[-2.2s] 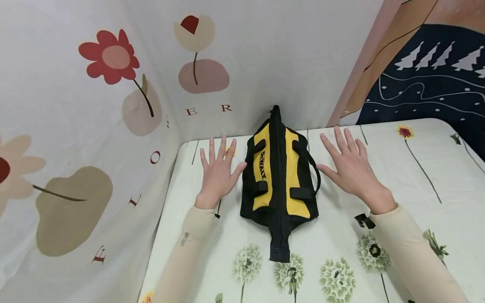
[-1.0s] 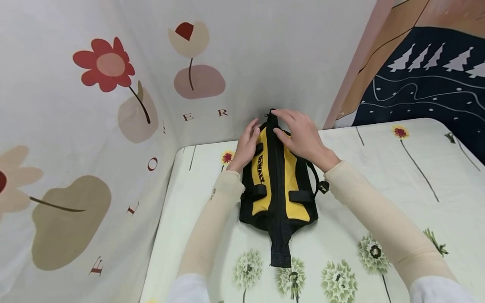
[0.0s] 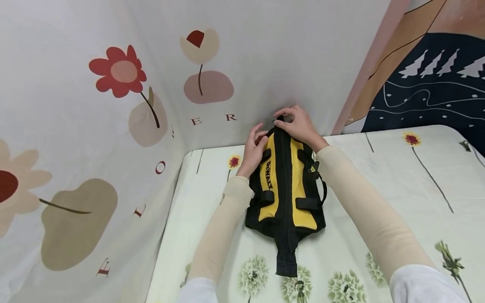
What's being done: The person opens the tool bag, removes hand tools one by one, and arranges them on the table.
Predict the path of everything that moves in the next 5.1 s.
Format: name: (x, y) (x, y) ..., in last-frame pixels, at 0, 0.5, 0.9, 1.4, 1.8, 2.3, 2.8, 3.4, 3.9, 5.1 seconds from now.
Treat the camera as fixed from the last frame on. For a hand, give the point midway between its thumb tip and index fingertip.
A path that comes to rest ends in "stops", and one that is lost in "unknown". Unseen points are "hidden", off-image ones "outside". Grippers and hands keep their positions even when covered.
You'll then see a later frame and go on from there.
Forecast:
right hand: (269, 120) (270, 122) (271, 119) (272, 118) (272, 123) (273, 139) (277, 162) (280, 195) (283, 230) (296, 185)

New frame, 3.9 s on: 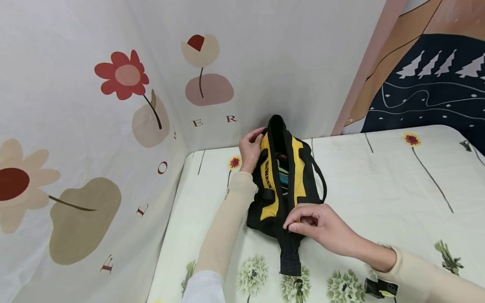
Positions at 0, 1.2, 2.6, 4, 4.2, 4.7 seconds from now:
left hand: (257, 131) (260, 131) (242, 157) (245, 172) stops
right hand: (281, 228) (294, 184) (319, 187) (317, 181) (313, 171) (288, 144)

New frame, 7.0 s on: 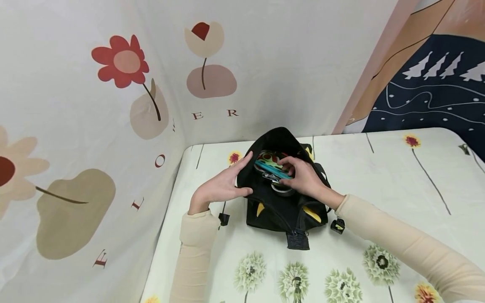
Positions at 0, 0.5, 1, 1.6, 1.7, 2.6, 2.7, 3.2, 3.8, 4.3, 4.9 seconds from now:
teal utility knife: (274, 170) (274, 170) (275, 170) (276, 169) (276, 169) (283, 166) (284, 166) (289, 166) (293, 164) (300, 160) (308, 158)
right hand: (273, 173) (274, 173) (275, 173) (277, 170) (278, 170) (283, 167) (284, 168) (290, 169) (296, 170) (303, 168) (314, 169)

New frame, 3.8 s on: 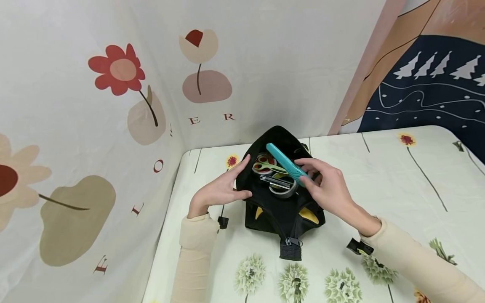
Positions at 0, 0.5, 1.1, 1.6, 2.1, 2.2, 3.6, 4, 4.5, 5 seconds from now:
teal utility knife: (288, 165) (295, 160) (303, 159) (317, 157) (331, 160) (333, 162) (335, 175) (334, 179) (331, 182) (330, 182)
right hand: (292, 171) (299, 169) (309, 169) (321, 169) (334, 171) (336, 172) (337, 183) (334, 185) (331, 187) (331, 188)

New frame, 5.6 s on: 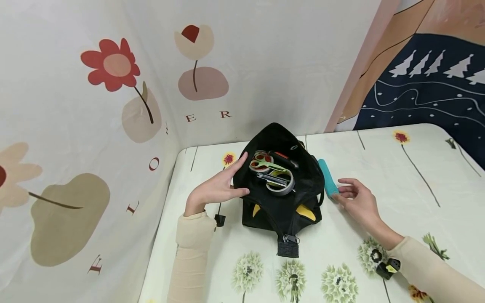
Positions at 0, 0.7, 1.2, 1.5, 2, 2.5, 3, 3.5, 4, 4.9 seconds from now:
right hand: (330, 190) (334, 180) (331, 169) (325, 166) (311, 163) (297, 157) (278, 156) (271, 155) (266, 162) (264, 171)

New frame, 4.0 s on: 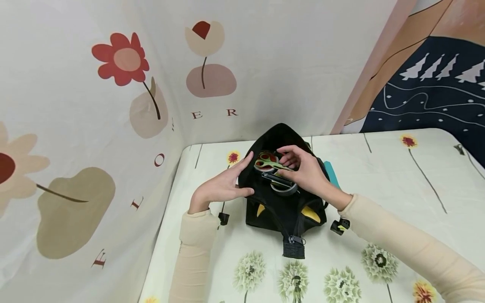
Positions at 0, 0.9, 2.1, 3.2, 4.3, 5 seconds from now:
black and silver stapler: (277, 178) (277, 178) (278, 176) (278, 173) (285, 168) (289, 164)
right hand: (272, 162) (269, 171) (269, 174) (270, 171) (274, 163) (277, 158)

